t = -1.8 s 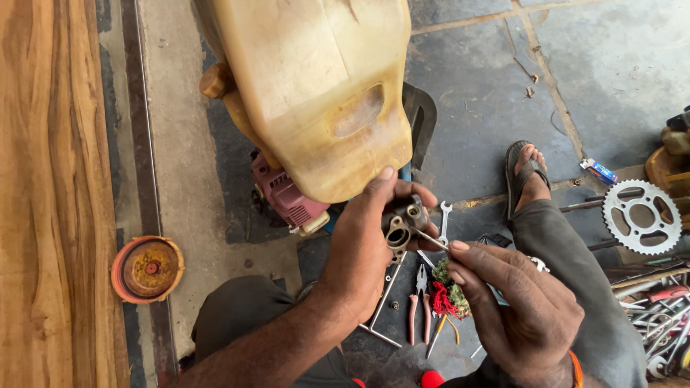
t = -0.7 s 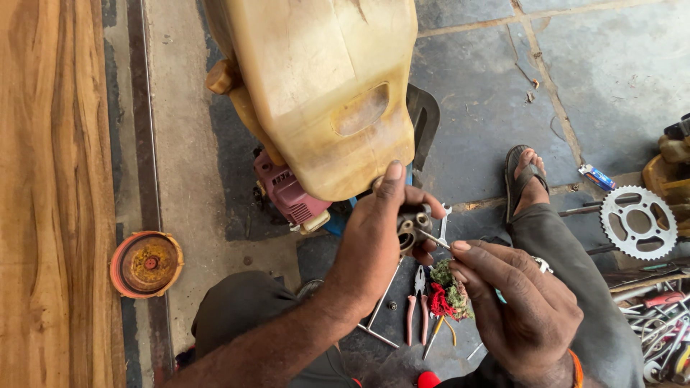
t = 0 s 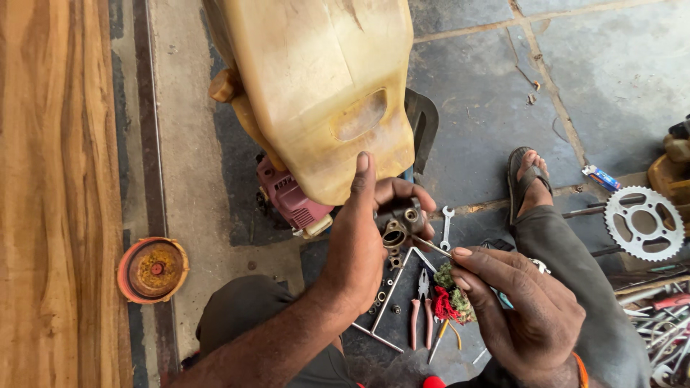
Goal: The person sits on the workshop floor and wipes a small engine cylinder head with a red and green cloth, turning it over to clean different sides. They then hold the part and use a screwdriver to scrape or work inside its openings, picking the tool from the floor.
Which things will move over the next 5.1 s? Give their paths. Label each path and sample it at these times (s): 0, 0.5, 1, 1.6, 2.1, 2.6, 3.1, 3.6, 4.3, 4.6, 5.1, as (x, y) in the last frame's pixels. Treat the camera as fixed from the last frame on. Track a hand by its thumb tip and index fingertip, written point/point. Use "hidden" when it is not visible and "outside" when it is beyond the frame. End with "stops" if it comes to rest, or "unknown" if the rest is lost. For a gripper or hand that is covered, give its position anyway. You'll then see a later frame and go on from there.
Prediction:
small metal cylinder head: (400, 224) (404, 228) (401, 228) (406, 234) (421, 233) (428, 231) (422, 227) (425, 222) (409, 224) (410, 231) (409, 230)
green-handled screwdriver: (454, 257) (452, 257) (450, 256) (449, 256) (457, 262) (468, 264) (463, 262) (459, 260) (453, 260) stops
left hand: (357, 160)/(421, 203) (366, 165)/(426, 209) (363, 166)/(419, 206) (363, 169)/(429, 213) (381, 177)/(449, 230) (396, 202)/(444, 221) (377, 185)/(444, 215) (398, 206)/(438, 201) (369, 180)/(429, 209) (368, 171)/(433, 215) (371, 171)/(431, 219)
right hand: (457, 274)/(470, 255) (454, 272)/(467, 253) (448, 269)/(463, 252) (452, 270)/(466, 254) (458, 278)/(473, 260) (466, 276)/(485, 261) (463, 270)/(482, 260) (459, 268)/(475, 259) (456, 272)/(466, 261) stops

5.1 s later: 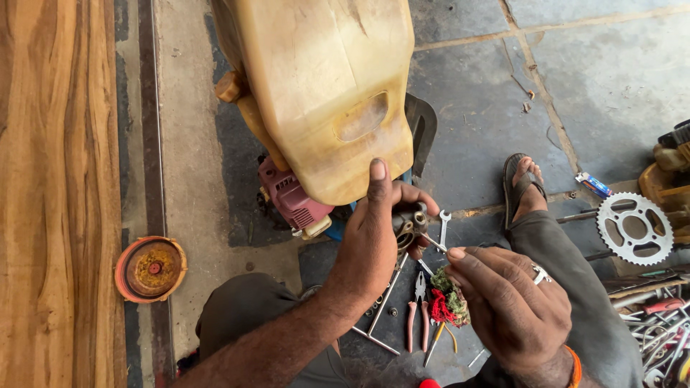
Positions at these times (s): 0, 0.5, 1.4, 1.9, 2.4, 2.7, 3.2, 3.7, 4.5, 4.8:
green-handled screwdriver: (450, 252) (455, 247) (454, 251) (450, 253) (445, 256) (447, 255) (449, 255) (442, 256) (452, 258) (485, 252)
left hand: (373, 167)/(429, 215) (379, 173)/(433, 224) (391, 177)/(432, 220) (376, 170)/(430, 223) (363, 163)/(425, 214) (368, 162)/(430, 214) (367, 162)/(427, 216) (368, 163)/(427, 217) (379, 166)/(429, 217) (411, 179)/(432, 217)
right hand: (450, 268)/(461, 252) (455, 262)/(467, 248) (453, 266)/(465, 250) (451, 270)/(459, 254) (449, 275)/(454, 256) (448, 273)/(457, 256) (450, 276)/(456, 257) (448, 278)/(452, 257) (459, 275)/(460, 254) (480, 262)/(476, 242)

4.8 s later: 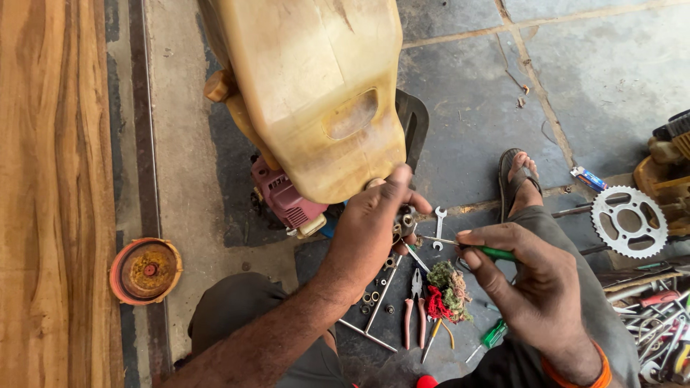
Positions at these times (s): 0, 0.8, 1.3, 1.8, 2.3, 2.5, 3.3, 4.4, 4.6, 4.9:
small metal cylinder head: (404, 223) (413, 235) (416, 256) (427, 252) (428, 252) (427, 253) (426, 248) stops
green-handled screwdriver: (474, 248) (517, 233) (542, 194) (478, 232) (505, 219) (482, 231) (499, 228) (497, 226) (501, 223) (509, 218)
left hand: (399, 176)/(422, 214) (447, 236)/(444, 246) (418, 192)/(455, 227) (413, 172)/(469, 209) (418, 175)/(469, 211) (419, 176)/(468, 209) (420, 176)/(460, 202) (421, 176)/(457, 201) (422, 178)/(459, 204) (421, 177)/(456, 199)
right hand: (470, 258)/(465, 238) (525, 233)/(515, 224) (544, 206)/(542, 185) (484, 246)/(472, 223) (498, 234)/(500, 211) (483, 246)/(483, 218) (488, 235)/(492, 213) (487, 235)/(492, 212) (487, 234)/(492, 212) (494, 230)/(500, 208)

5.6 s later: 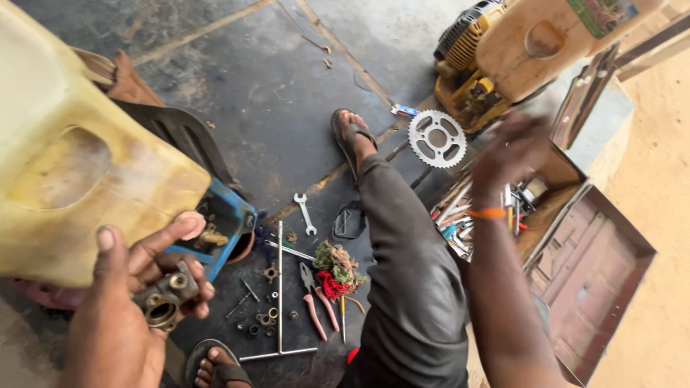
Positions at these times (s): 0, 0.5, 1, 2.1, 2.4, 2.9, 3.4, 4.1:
small metal cylinder head: (166, 301) (193, 288) (201, 281) (228, 265) (244, 251) (239, 264) (215, 251) (225, 255)
green-handled screwdriver: hidden hidden (436, 155) (272, 253) (294, 240) (303, 216) (283, 236) (278, 253)
left hand: (103, 231)/(195, 228) (149, 230)/(218, 232) (145, 229)/(217, 230) (198, 244)/(215, 232) (218, 251)/(239, 225) (225, 246)/(242, 253) (191, 239)/(215, 241) (202, 235)/(231, 252)
right hand: (511, 115)/(539, 98) (498, 134)/(514, 130) (425, 159)/(438, 140) (249, 291)/(252, 241) (267, 269)/(260, 239) (291, 226)/(280, 214) (283, 253)/(275, 231) (264, 263)/(266, 239)

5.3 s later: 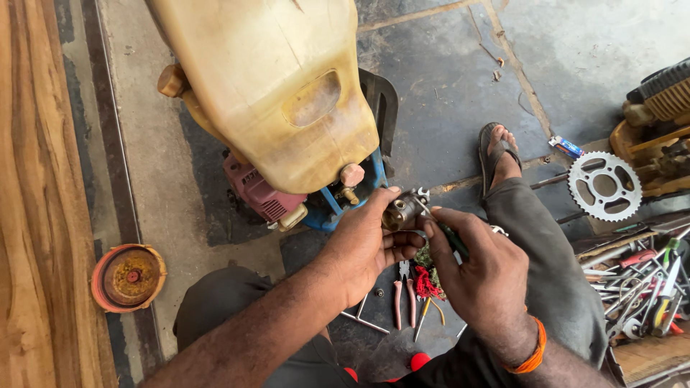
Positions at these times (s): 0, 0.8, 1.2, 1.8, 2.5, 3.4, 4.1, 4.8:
left hand: (394, 190)/(413, 215) (394, 189)/(413, 215) (397, 191)/(414, 214) (395, 189)/(413, 207) (395, 188)/(412, 201) (389, 188)/(395, 182) (389, 191)/(410, 197) (390, 193)/(414, 199)
right hand: (427, 230)/(436, 212) (428, 232)/(435, 214) (427, 233)/(434, 215) (430, 232)/(437, 214) (432, 230)/(441, 212) (434, 233)/(440, 219) (427, 248)/(432, 227) (431, 245)/(435, 224)

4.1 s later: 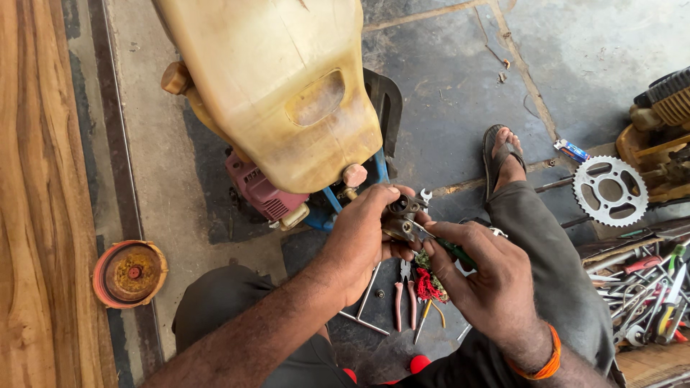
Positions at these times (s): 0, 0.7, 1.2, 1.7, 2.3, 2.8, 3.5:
small metal cylinder head: (402, 219) (400, 219) (401, 218) (401, 210) (406, 205) stops
green-handled screwdriver: (446, 246) (447, 239) (449, 240) (453, 232) (451, 235) (446, 238) (455, 231)
left hand: (391, 192)/(412, 197) (392, 193)/(415, 200) (394, 193)/(415, 202) (387, 188)/(402, 185) (399, 189)/(406, 182) (405, 192)/(409, 180) (398, 189)/(407, 184)
right hand: (428, 250)/(433, 228) (433, 247)/(437, 225) (434, 246)/(439, 224) (439, 241)/(443, 220) (434, 242)/(439, 223) (434, 247)/(435, 225) (440, 238)/(444, 219)

